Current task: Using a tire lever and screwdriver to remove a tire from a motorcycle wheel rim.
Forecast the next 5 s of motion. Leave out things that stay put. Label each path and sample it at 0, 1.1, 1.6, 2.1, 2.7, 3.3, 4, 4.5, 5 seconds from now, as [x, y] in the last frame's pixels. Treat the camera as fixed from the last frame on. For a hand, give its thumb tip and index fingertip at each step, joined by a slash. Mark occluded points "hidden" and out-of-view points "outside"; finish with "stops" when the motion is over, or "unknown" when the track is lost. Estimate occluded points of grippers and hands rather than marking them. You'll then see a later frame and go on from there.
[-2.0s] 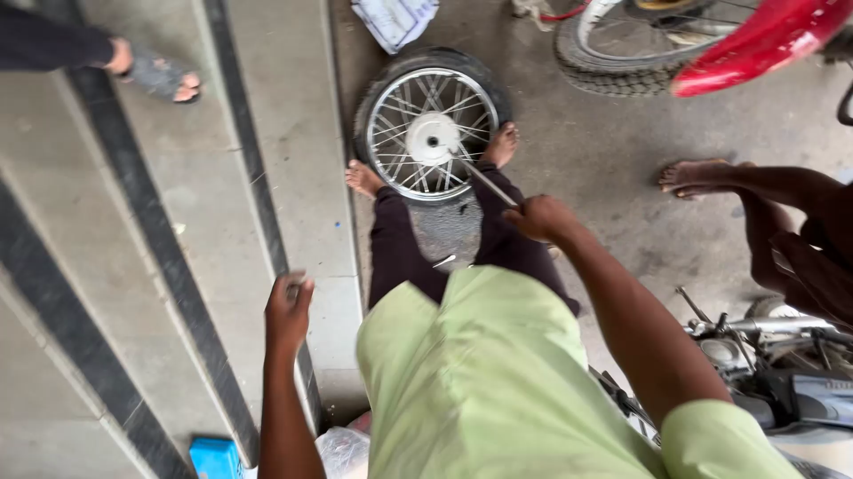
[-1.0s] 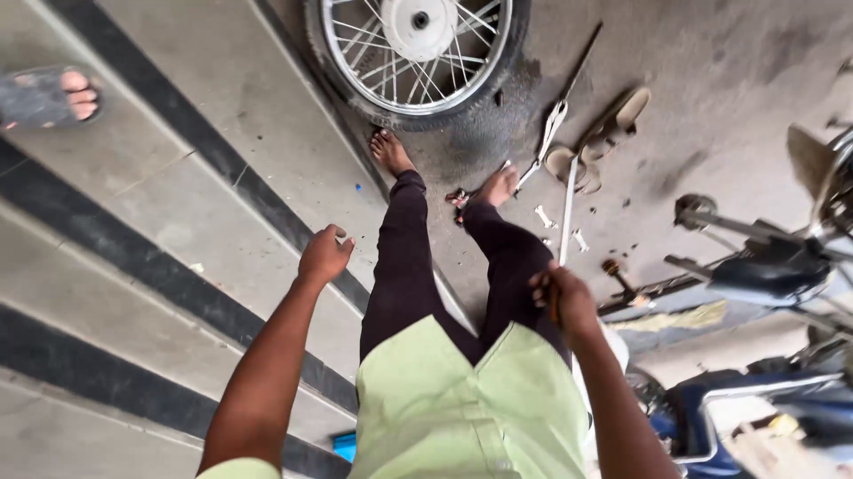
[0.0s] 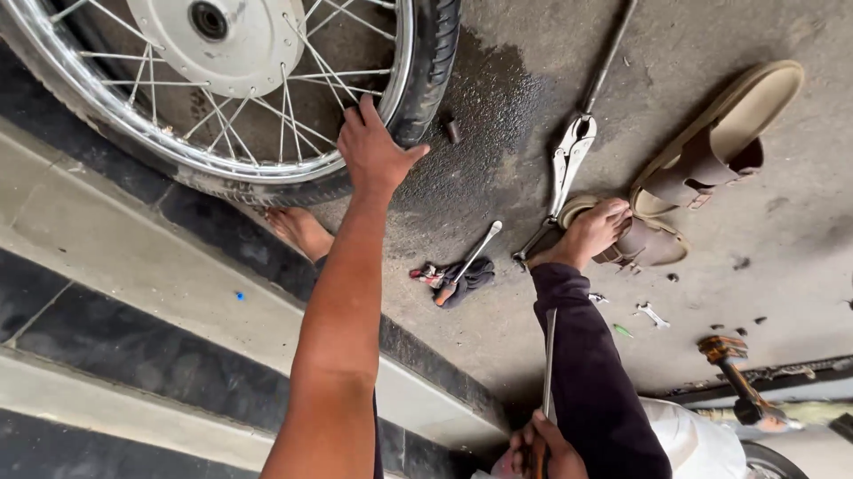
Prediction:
spoked motorcycle wheel with tire: [220, 47] outside [339, 47] [338, 43] [343, 41] [317, 43] [334, 34] outside outside
long screwdriver with brown handle: [546, 397] [535, 317] [515, 312] [491, 306] [512, 312] [513, 322] [493, 314] [484, 317] [441, 374]
left hand: [424, 149]/[364, 95] [85, 95]/[209, 80] [209, 207]/[269, 173] [247, 184]/[282, 172] [215, 134]/[231, 145] [409, 164]/[417, 120] [360, 188]/[348, 157] [375, 202]/[363, 177] [239, 228]/[221, 224]
right hand: [536, 412]/[529, 436] [533, 342]/[526, 368] [507, 329]/[502, 351] [487, 326]/[488, 351] [512, 337]/[508, 362] [511, 340]/[506, 365] [490, 332]/[490, 359] [477, 339]/[477, 368] [430, 423]/[426, 459]

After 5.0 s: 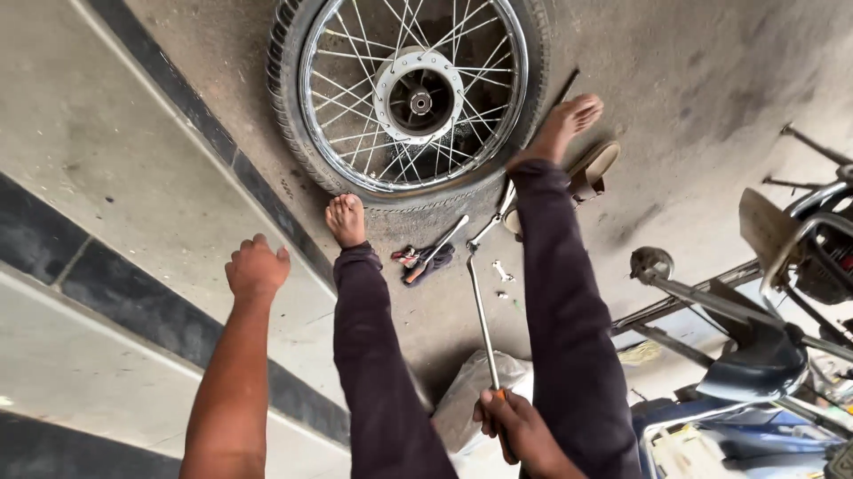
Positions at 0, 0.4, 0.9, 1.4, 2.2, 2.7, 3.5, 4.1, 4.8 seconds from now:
long screwdriver with brown handle: [489, 359] [501, 318] [498, 187] [415, 184] [412, 146] [414, 147] [393, 179] [397, 141] [432, 144]
left hand: [290, 253]/[268, 248] [319, 229]/[304, 224] [275, 325]/[256, 308] [404, 258]/[401, 251] [436, 255]/[431, 239] [245, 102]/[247, 124] [286, 178]/[287, 163] [365, 140]/[362, 163] [398, 172]/[402, 177]
right hand: [487, 391]/[482, 419] [504, 337]/[502, 373] [496, 221]/[520, 240] [428, 196]/[432, 183] [415, 147]/[418, 145] [420, 144]/[423, 142] [410, 193]/[409, 178] [404, 144]/[406, 137] [424, 133]/[420, 135]

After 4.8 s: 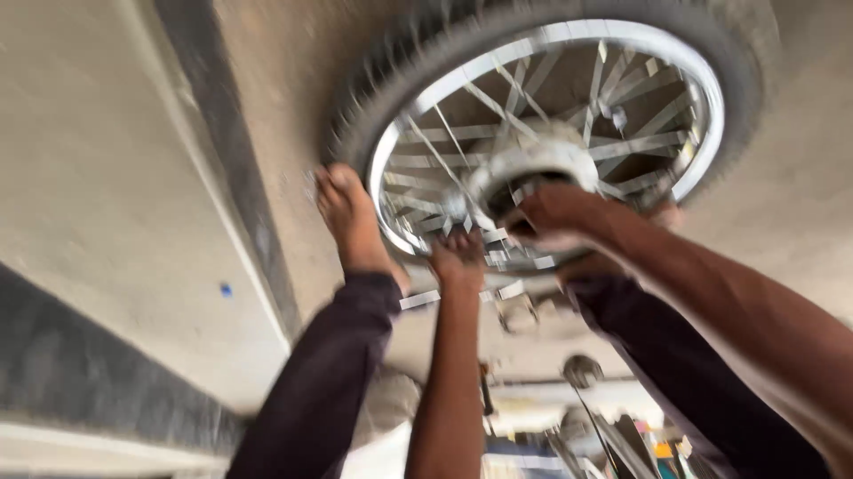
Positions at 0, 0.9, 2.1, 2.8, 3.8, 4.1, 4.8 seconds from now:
long screwdriver with brown handle: [501, 233] [466, 297] [450, 262] [498, 263] [499, 217] [500, 217] [510, 202]
left hand: [437, 232]/[443, 244] [464, 247]/[445, 255] [466, 248]/[455, 258] [490, 246]/[487, 247] [477, 206]/[477, 210] [472, 205]/[477, 210] [466, 203]/[477, 202]
right hand: [512, 236]/[500, 228] [474, 361]/[482, 303] [440, 314]/[456, 289] [515, 309]/[518, 278] [516, 220]/[524, 224] [517, 220]/[513, 216] [517, 202]/[510, 198]

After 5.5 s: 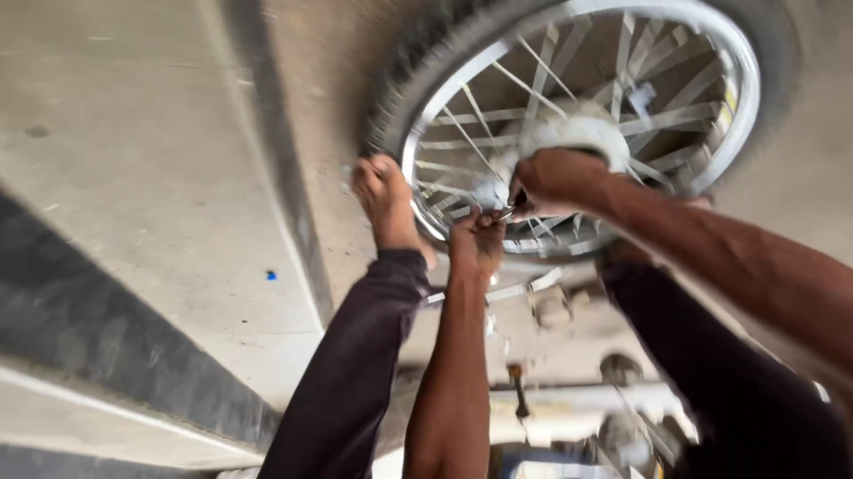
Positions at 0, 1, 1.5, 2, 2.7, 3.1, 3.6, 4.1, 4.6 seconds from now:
long screwdriver with brown handle: [503, 214] [474, 310] [498, 274] [513, 257] [599, 292] [628, 263] [627, 278] [681, 341] [828, 379]
left hand: [474, 211]/[475, 218] [413, 166]/[395, 156] [481, 208]/[413, 178] [503, 267]/[482, 238] [544, 273]/[527, 266] [530, 282]/[510, 272] [540, 291]/[521, 280] [369, 295]/[355, 285] [372, 475]/[351, 443]
right hand: [509, 231]/[503, 224] [616, 241]/[637, 224] [799, 209]/[786, 194] [770, 244]/[829, 173] [597, 305]/[599, 292] [643, 276]/[654, 275] [645, 302]/[654, 293] [690, 355]/[684, 338] outside/[852, 388]

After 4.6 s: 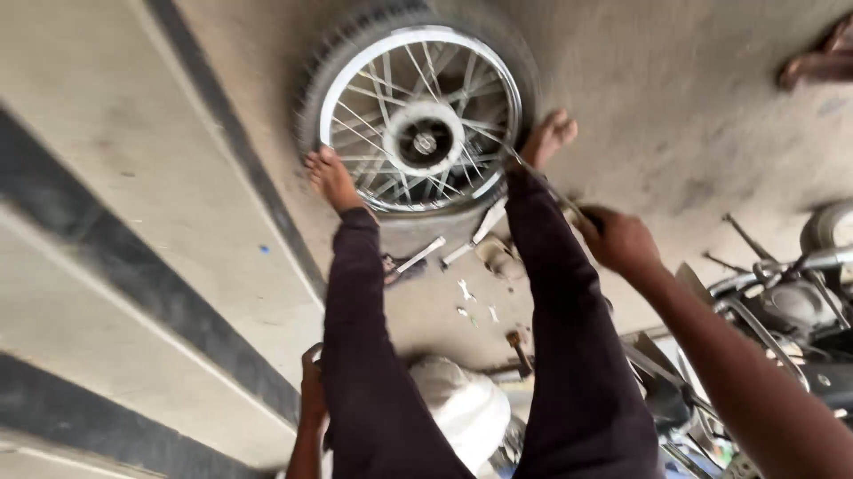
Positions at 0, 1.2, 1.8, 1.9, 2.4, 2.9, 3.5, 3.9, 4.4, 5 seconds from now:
long screwdriver with brown handle: [560, 198] [811, 294] [717, 361] [703, 359] [731, 288] [671, 280] outside [728, 339] [720, 258] [708, 278]
left hand: [330, 351]/[315, 336] [271, 436]/[262, 425] [214, 417]/[217, 402] [209, 406]/[211, 388] [233, 386]/[226, 375] [128, 360]/[64, 361] [235, 351]/[220, 337] [267, 380]/[259, 371] outside/[281, 460] [336, 451]/[316, 426]
right hand: [574, 213]/[578, 203] [838, 338]/[824, 313] [731, 405]/[726, 378] [720, 396]/[716, 371] [747, 343]/[742, 315] [686, 257]/[688, 241] outside [738, 378]/[740, 360] [744, 292]/[737, 281] [737, 321]/[735, 301]

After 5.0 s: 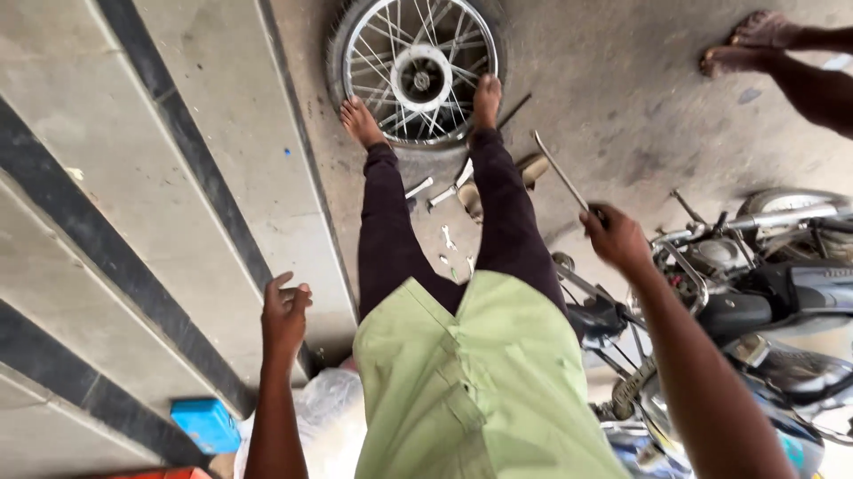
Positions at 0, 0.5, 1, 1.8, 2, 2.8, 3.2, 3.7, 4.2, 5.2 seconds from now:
long screwdriver with brown handle: [572, 188] [557, 196] [575, 114] [524, 192] [531, 158] [593, 138] [561, 114] [659, 127] [605, 134] [570, 192]
left hand: [305, 287]/[292, 276] [303, 275]/[289, 266] [322, 332]/[309, 327] [306, 280]/[282, 271] [287, 307]/[258, 303] [322, 303]/[293, 307] [309, 307]/[276, 311] [305, 304]/[266, 317] [287, 365]/[254, 382] [315, 300]/[291, 308]
right hand: [584, 213]/[590, 207] [566, 224]/[571, 216] [582, 148]/[590, 137] [539, 220]/[542, 209] [545, 190]/[549, 182] [596, 158]/[599, 157] [570, 142]/[575, 132] [654, 162]/[658, 156] [615, 166]/[618, 159] [586, 219]/[594, 201]

